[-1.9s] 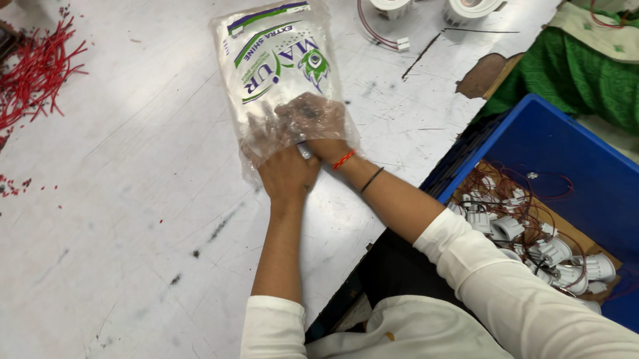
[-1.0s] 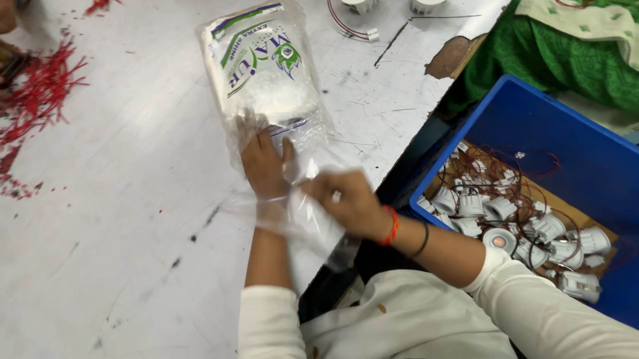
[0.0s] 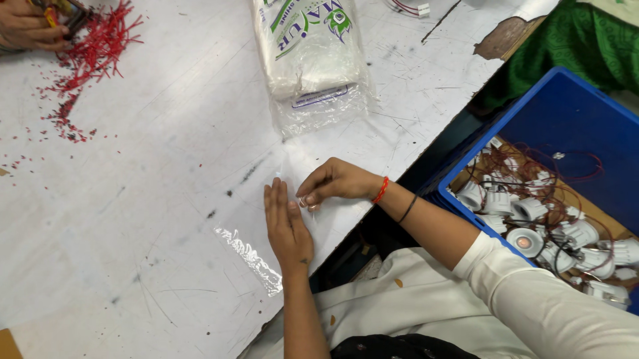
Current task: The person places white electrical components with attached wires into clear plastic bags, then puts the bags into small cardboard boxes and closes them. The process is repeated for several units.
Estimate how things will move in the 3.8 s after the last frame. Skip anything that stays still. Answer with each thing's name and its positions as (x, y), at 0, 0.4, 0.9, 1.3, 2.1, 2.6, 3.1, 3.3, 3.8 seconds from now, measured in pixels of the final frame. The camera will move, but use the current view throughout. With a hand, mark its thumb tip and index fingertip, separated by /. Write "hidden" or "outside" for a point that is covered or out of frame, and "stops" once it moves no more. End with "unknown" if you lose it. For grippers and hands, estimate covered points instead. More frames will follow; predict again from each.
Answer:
clear plastic bag: (262, 239) (267, 236) (263, 232) (266, 224) (245, 231) (253, 217) (269, 195) (245, 188) (231, 181)
left hand: (291, 201)/(284, 181) (291, 200)/(291, 201) (288, 201)/(292, 214) (287, 205)/(294, 212) (278, 210)/(277, 197) (316, 223)/(313, 207) (285, 213)/(278, 193) (269, 205)/(271, 186) (276, 196)/(266, 175)
right hand: (311, 199)/(301, 197) (303, 199)/(301, 198) (300, 204)/(298, 202) (303, 218)/(320, 207) (328, 205)/(323, 198) (314, 197)/(289, 194) (291, 188)/(269, 194) (343, 200)/(331, 204) outside

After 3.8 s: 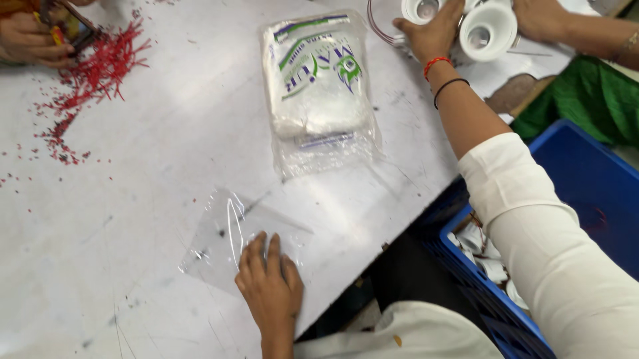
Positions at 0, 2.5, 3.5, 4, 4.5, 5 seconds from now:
white downlight with wires and driver: (422, 10) (381, 176) (289, 282) (257, 295) (230, 283) (230, 275)
clear plastic bag: (240, 242) (244, 247) (219, 304) (215, 286) (241, 276) (247, 274)
left hand: (285, 259)/(275, 236) (280, 254)/(276, 241) (259, 274)/(256, 270) (279, 280)/(274, 267) (297, 293)/(295, 289) (219, 317)/(190, 326)
right hand: (395, 22)/outside (386, 185)/(341, 124) (301, 307)/(279, 266) (289, 310)/(282, 265) (265, 300)/(244, 264) (327, 276)/(315, 269)

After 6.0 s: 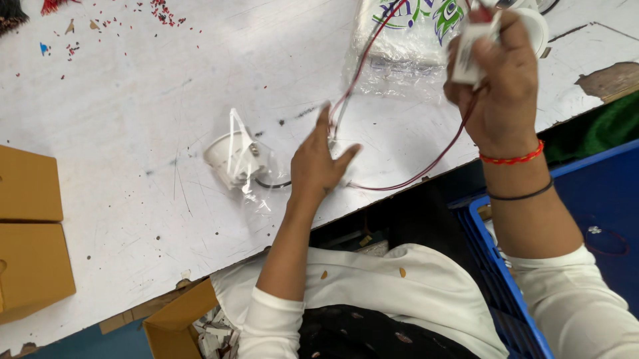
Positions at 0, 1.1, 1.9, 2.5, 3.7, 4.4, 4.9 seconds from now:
white downlight with wires and driver: (236, 160) (250, 164) (231, 179) (246, 182) (325, 129) (412, 100) (393, 106)
clear plastic bag: (243, 165) (243, 165) (228, 184) (242, 186) (327, 131) (425, 82) (412, 88)
left hand: (357, 149)/(328, 122) (318, 127)/(315, 124) (286, 114)/(288, 132) (270, 181)/(230, 170) (349, 157)/(300, 126) outside outside
right hand: (478, 50)/(478, 32) (306, 123)/(312, 103) (321, 130)/(325, 125) (294, 113)/(307, 105) (337, 146)/(335, 108) (418, 128)/(436, 70) (403, 133)/(416, 83)

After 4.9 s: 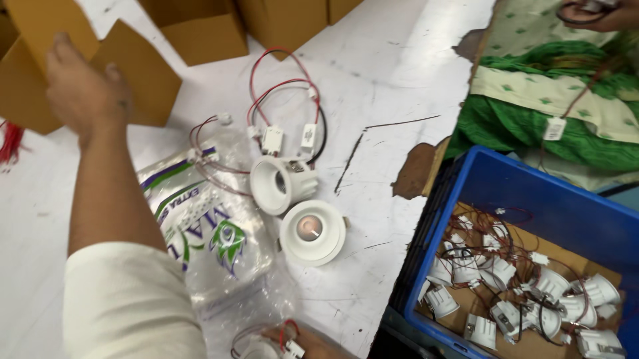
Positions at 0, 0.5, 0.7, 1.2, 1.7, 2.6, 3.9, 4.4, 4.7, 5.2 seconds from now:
white downlight with wires and driver: (262, 350) (265, 345) outside (279, 344) outside outside outside hidden hidden hidden
clear plastic bag: (260, 349) (264, 344) outside outside outside outside outside hidden hidden hidden
small brown cardboard box: (122, 75) (59, 113) outside outside outside outside outside outside outside outside
left hand: (109, 72)/(63, 42) (35, 175)/(15, 161) (43, 278)/(15, 265) outside outside outside outside outside outside outside
right hand: outside/(265, 314) outside/(273, 326) outside/(263, 330) outside/(274, 329) outside outside outside outside outside outside

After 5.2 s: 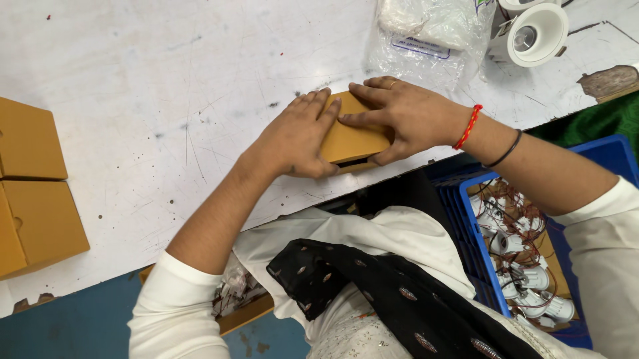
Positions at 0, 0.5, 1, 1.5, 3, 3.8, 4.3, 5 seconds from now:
small brown cardboard box: (346, 132) (347, 130) (333, 131) (12, 193) outside outside outside outside
left hand: (331, 171)/(333, 98) (332, 188)/(334, 97) (328, 179)/(328, 107) (50, 243)/outside (49, 278)/outside outside outside (44, 250)/outside
right hand: (373, 162)/(341, 119) (379, 163)/(369, 150) (373, 154)/(375, 148) (393, 109)/(397, 111) (392, 113)/(392, 114) (396, 111)/(396, 110) (393, 112)/(396, 113) (388, 110)/(391, 111)

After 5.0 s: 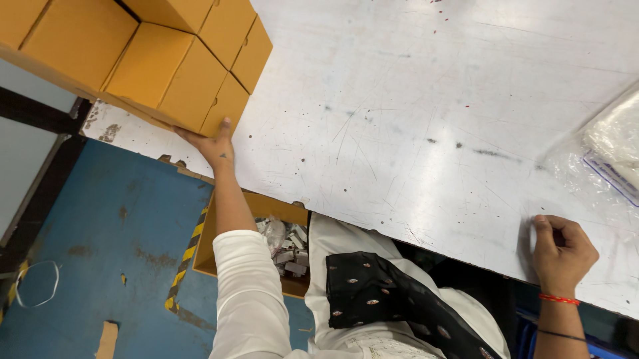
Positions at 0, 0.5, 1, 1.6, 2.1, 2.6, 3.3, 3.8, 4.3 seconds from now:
clear plastic bag: hidden hidden hidden (508, 219) (460, 224) (453, 230) (460, 234) (461, 225) (475, 233)
clear plastic bag: hidden hidden hidden (512, 226) (469, 226) (471, 230) (525, 229) (589, 192) (616, 192)
left hand: (228, 119)/(173, 125) (334, 152)/(306, 130) (503, 214)/(508, 197) (489, 223)/(477, 158) (450, 184)/(441, 183) (445, 197)/(436, 190) (460, 192)/(447, 184) (456, 193)/(446, 189) (458, 194)/(446, 189)
right hand: (542, 223)/(543, 225) (531, 230)/(533, 231) (603, 193)/outside (557, 245)/(546, 237) (515, 222)/(553, 211) (500, 214)/(501, 216) (526, 204)/(535, 203) outside (632, 187)/outside

